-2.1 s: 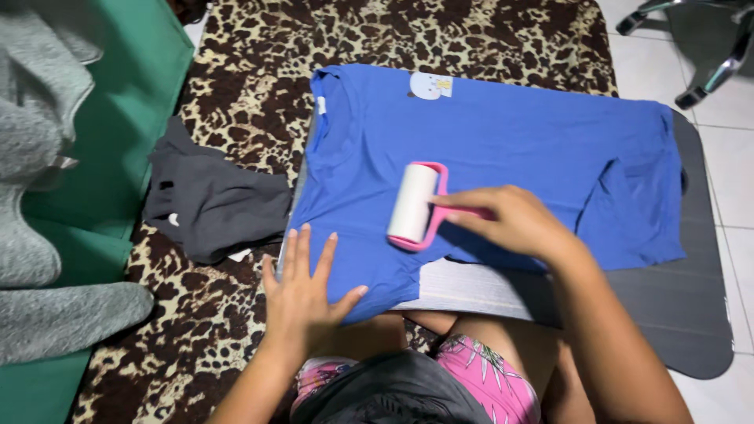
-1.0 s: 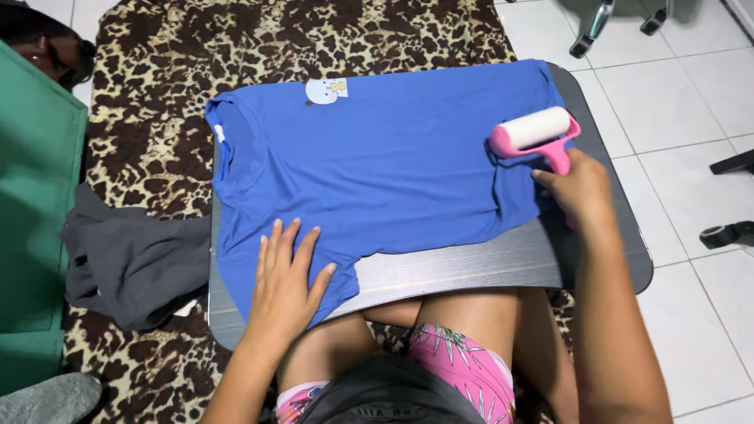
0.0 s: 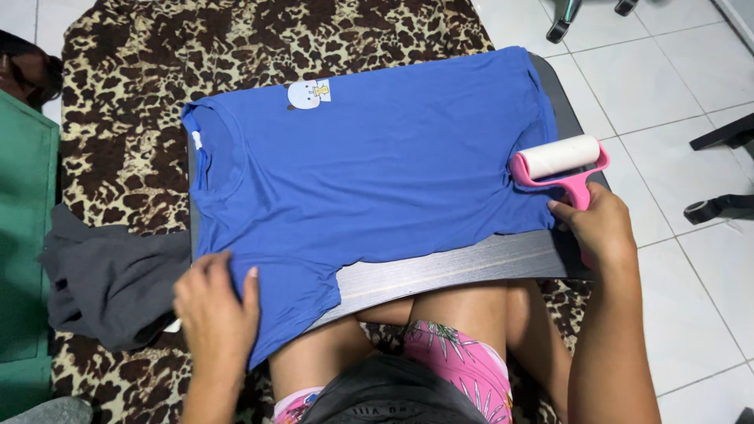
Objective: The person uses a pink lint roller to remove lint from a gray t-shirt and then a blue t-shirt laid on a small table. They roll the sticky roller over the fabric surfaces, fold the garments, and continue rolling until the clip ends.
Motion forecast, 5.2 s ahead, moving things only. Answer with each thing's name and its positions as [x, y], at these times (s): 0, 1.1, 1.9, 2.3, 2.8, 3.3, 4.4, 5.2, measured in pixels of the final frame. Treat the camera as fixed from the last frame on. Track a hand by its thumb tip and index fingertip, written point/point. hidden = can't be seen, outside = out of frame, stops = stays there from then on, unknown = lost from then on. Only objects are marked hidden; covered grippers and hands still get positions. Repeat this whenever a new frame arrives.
pink lint roller: [563, 168] hidden [643, 189] [664, 182] [351, 215] [354, 238] [277, 182] [532, 183]
blue t-shirt: [371, 174] [355, 12] [377, 177] [371, 175] [382, 177] [368, 166] stops
left hand: [255, 273]/[224, 252] outside [195, 296]/[193, 302] [243, 303]/[215, 293] [303, 316]/[292, 317] [290, 255]/[275, 220] [257, 212]/[247, 178] [255, 215]/[243, 182]

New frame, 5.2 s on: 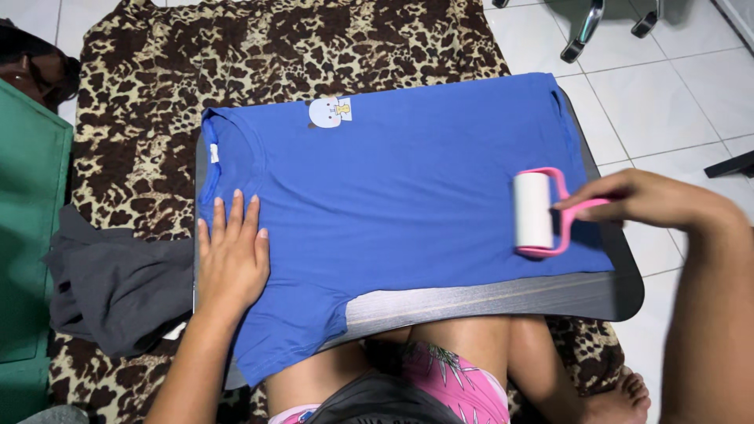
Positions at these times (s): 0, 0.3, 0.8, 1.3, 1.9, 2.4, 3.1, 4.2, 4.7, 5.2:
pink lint roller: [547, 212] [622, 222] [428, 237] [444, 237] [605, 229] [335, 176] [403, 164] [375, 173] [229, 213] [308, 201]
blue t-shirt: [395, 194] [395, 194] [395, 194] [395, 194] [395, 194] [395, 194] [364, 205] [397, 204] [377, 198] [369, 197]
left hand: [264, 232]/[253, 198] [264, 231]/[252, 196] [323, 265]/[311, 228] [339, 282]/[324, 241] [340, 282]/[324, 240] [257, 191]/[247, 187] [232, 172]/[224, 178] [212, 194]/[181, 190] [228, 282]/[210, 285] [216, 290]/[216, 280]
right hand: [579, 217]/[563, 213] [650, 225]/[635, 217] [476, 246]/[469, 209] [476, 238]/[471, 223] [645, 233]/[654, 229] [372, 177]/[374, 155] [428, 159]/[433, 150] [413, 174]/[411, 152] [254, 214]/[263, 193] [342, 207]/[348, 189]

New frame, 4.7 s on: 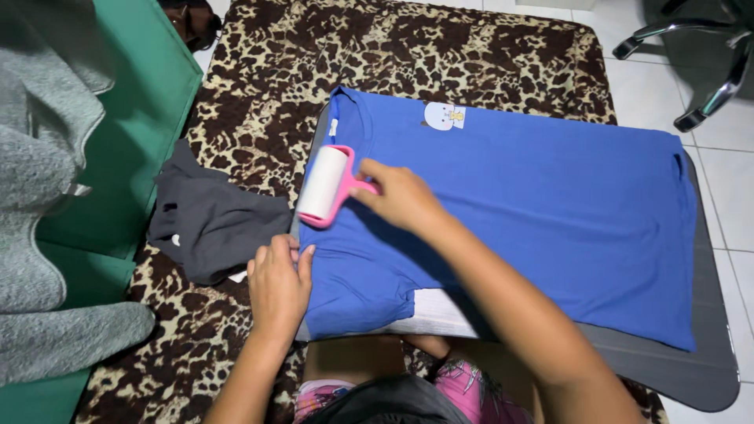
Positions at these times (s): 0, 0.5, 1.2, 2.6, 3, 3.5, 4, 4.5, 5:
pink lint roller: [330, 186] [409, 195] [352, 196] [448, 229] [431, 222] [434, 226] [379, 210] [323, 199] [343, 202]
left hand: [311, 248]/[295, 245] [300, 252]/[303, 243] [300, 254]/[292, 256] [331, 190]/[328, 170] [328, 181]/[321, 169] [317, 224]/[296, 225] [296, 226]/[286, 229] [298, 230]/[294, 230] [292, 231]/[287, 234]
right hand: [352, 193]/[363, 177] [441, 209]/[448, 194] [376, 201]/[388, 187] [481, 240]/[485, 229] [464, 233]/[468, 219] [465, 238]/[468, 225] [402, 216]/[408, 199] [347, 203]/[355, 186] [368, 206]/[375, 188]

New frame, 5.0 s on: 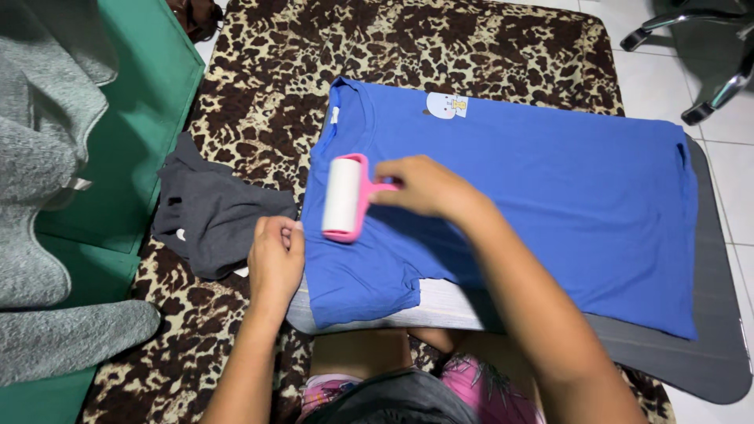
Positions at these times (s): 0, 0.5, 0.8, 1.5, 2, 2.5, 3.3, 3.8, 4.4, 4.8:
pink lint roller: [350, 197] [525, 237] [446, 211] [645, 287] [671, 304] [734, 276] outside [439, 213] [336, 151] [429, 164]
blue t-shirt: [501, 198] [490, 197] [501, 201] [498, 204] [487, 206] [493, 207] [514, 215] stops
left hand: [298, 226]/[293, 229] [291, 227]/[284, 231] [340, 177]/[338, 165] [365, 155]/[339, 161] [360, 152]/[345, 155] [358, 152]/[343, 158] [399, 253]/[399, 211] [390, 334]/[404, 287] [411, 298]/[417, 262] [410, 296]/[420, 258]
right hand: [375, 200]/[382, 183] [557, 246]/[554, 241] [478, 219]/[482, 207] [688, 298]/[676, 295] [718, 327]/[709, 321] [706, 309]/[718, 316] [752, 342]/outside [464, 251]/[476, 208] [349, 175]/[345, 151] [446, 195]/[438, 171]

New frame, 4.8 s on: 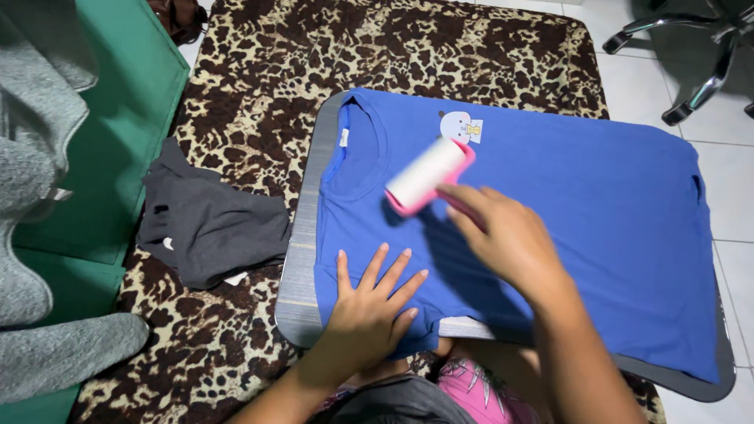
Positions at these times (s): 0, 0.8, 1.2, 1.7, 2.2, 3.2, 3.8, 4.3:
pink lint roller: [432, 179] [415, 81] [465, 211] [407, 100] [497, 223] [503, 113] [520, 251] [508, 174]
blue t-shirt: [518, 224] [518, 224] [518, 224] [518, 224] [518, 224] [518, 224] [510, 233] [506, 236]
left hand: [413, 313]/[423, 274] [416, 318]/[424, 278] [418, 317]/[424, 276] [419, 318]/[425, 278] [417, 321]/[425, 279] [418, 320]/[424, 280] [484, 363]/[491, 337] [486, 361]/[492, 343]
right hand: [450, 211]/[441, 186] [430, 117]/[431, 96] [480, 237]/[474, 215] [414, 124]/[414, 112] [508, 258]/[509, 233] [513, 148]/[513, 135] [524, 298]/[527, 270] [508, 206]/[512, 187]

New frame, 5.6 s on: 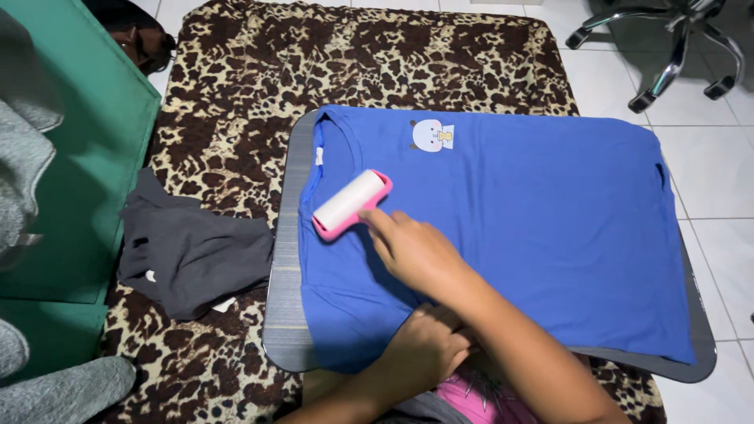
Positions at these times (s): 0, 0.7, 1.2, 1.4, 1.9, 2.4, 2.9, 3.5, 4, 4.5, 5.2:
pink lint roller: [353, 205] [293, 157] [392, 192] [368, 165] [315, 111] [401, 129] [452, 234] [378, 109] [472, 229] [467, 190] [465, 85]
right hand: [372, 236]/[365, 213] [314, 177]/[307, 156] [416, 220]/[404, 196] [386, 193]/[378, 174] [326, 133]/[324, 120] [437, 157]/[432, 144] [467, 274]/[462, 251] [385, 129]/[386, 118] [499, 257]/[492, 237] [467, 230]/[471, 208] [470, 112]/[474, 101]

